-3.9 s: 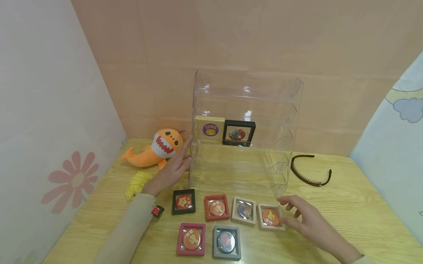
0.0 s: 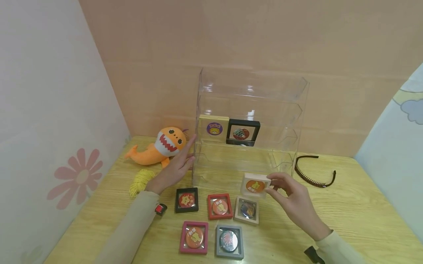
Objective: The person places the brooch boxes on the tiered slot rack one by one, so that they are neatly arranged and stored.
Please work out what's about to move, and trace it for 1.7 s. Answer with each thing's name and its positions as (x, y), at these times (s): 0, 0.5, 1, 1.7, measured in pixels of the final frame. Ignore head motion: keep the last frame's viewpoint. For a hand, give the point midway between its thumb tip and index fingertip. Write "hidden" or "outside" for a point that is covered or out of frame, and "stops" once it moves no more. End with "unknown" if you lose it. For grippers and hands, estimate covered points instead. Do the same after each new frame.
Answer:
beige brooch box with orange badge: (255, 186) (242, 172) (230, 160) (224, 153)
right hand: (272, 186) (257, 172) (243, 160) (236, 153)

